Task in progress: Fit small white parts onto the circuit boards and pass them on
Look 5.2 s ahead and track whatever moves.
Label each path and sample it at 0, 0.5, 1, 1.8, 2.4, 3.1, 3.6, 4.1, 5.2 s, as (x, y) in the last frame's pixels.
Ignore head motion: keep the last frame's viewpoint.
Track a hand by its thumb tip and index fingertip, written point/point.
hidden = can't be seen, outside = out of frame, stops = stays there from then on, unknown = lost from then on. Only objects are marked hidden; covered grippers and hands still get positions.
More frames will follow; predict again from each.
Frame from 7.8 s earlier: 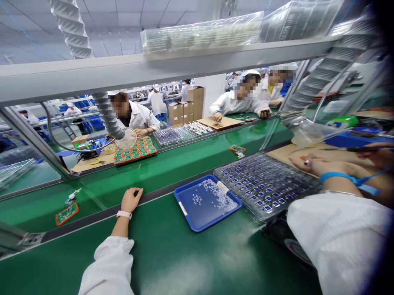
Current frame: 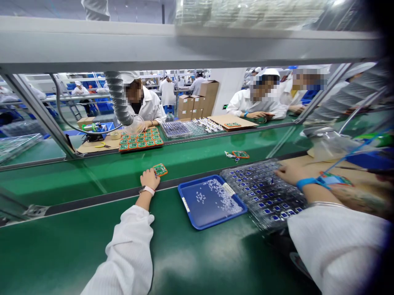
green circuit board in orange frame: (159, 170) (152, 171) (149, 170) (139, 173) (128, 180) (126, 219) (159, 221) (157, 226) (149, 237)
left hand: (157, 176)/(154, 172) (151, 177)/(150, 174) (147, 177)/(145, 173) (132, 179)/(132, 174) (120, 183)/(123, 181) (142, 193)/(144, 193) (158, 204)/(161, 203) (165, 235)/(163, 214) (160, 227)/(162, 225)
right hand: (274, 171)/(279, 177) (269, 163)/(272, 168) (274, 160)/(280, 162) (249, 173)/(253, 177) (246, 176)/(251, 178) (231, 163)/(235, 164) (206, 195)/(208, 199) (206, 198)/(208, 202) (174, 216)/(174, 220)

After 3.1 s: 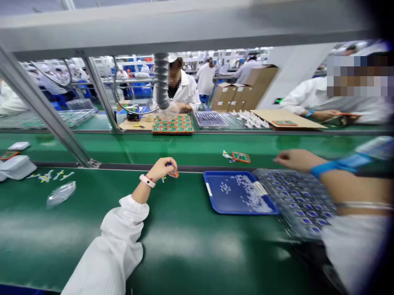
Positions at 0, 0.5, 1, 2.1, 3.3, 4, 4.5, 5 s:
green circuit board in orange frame: (173, 172) (192, 187) (187, 192) (179, 198) (178, 198) (182, 185) (156, 151) (125, 154)
green circuit board in orange frame: (241, 157) (241, 157) (241, 157) (241, 157) (241, 157) (241, 157) (241, 157) (187, 154)
left hand: (172, 168)/(174, 168) (183, 182)/(186, 181) (186, 208)/(186, 191) (183, 199)/(185, 199) (185, 199)/(186, 201) (184, 196)/(180, 180) (162, 154)/(156, 148) (184, 166)/(183, 151)
right hand: (273, 161)/(278, 163) (233, 187)/(234, 191) (232, 190)/(233, 194) (197, 194)/(196, 198) (188, 198)/(188, 202) (228, 189)/(229, 193) stops

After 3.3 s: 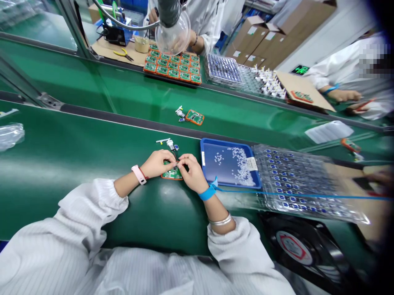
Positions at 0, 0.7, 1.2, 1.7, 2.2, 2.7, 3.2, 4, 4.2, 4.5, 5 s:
green circuit board in orange frame: (172, 171) (184, 158) (147, 96) (88, 90) stops
green circuit board in orange frame: (195, 117) (195, 117) (195, 117) (196, 110) (186, 163) (178, 171) (177, 170) (178, 172) (179, 173) (177, 174) (180, 177)
left hand: (176, 165)/(176, 167) (176, 162)/(174, 143) (155, 106)/(147, 96) (180, 127)/(183, 106) (166, 178)/(184, 181) (177, 165)/(177, 167) (177, 172)/(175, 162) (179, 176)/(181, 164) (180, 167)/(180, 166) (178, 166)/(178, 168) (178, 192)/(183, 172)
right hand: (179, 164)/(179, 168) (223, 159)/(222, 163) (223, 162)/(221, 165) (224, 160)/(222, 164) (189, 163)/(187, 166) (180, 164)/(179, 167) (191, 162)/(189, 166) (219, 159)/(218, 162) (187, 165)/(186, 169) (182, 166)/(182, 170) (216, 160)/(215, 163)

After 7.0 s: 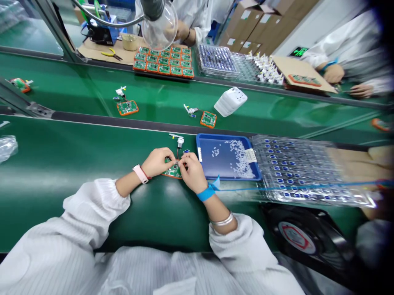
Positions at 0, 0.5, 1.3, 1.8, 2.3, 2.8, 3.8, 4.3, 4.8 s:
green circuit board in orange frame: (173, 169) (179, 170) (176, 171) (175, 172) (179, 175) (144, 85) (74, 92) stops
green circuit board in orange frame: (209, 120) (209, 120) (209, 120) (209, 120) (209, 120) (209, 120) (150, 110) (141, 109) (131, 104)
left hand: (175, 163)/(174, 163) (182, 184)/(181, 163) (182, 163)/(183, 164) (177, 164)/(178, 167) (177, 190)/(183, 164) (148, 105)/(136, 84) (148, 112)/(138, 101) (152, 116)/(143, 105) (135, 114)/(130, 102)
right hand: (181, 163)/(179, 167) (219, 155)/(219, 160) (190, 161)/(189, 165) (183, 165)/(181, 169) (215, 153)/(213, 157) (215, 156)/(214, 159) (217, 148)/(216, 148) stops

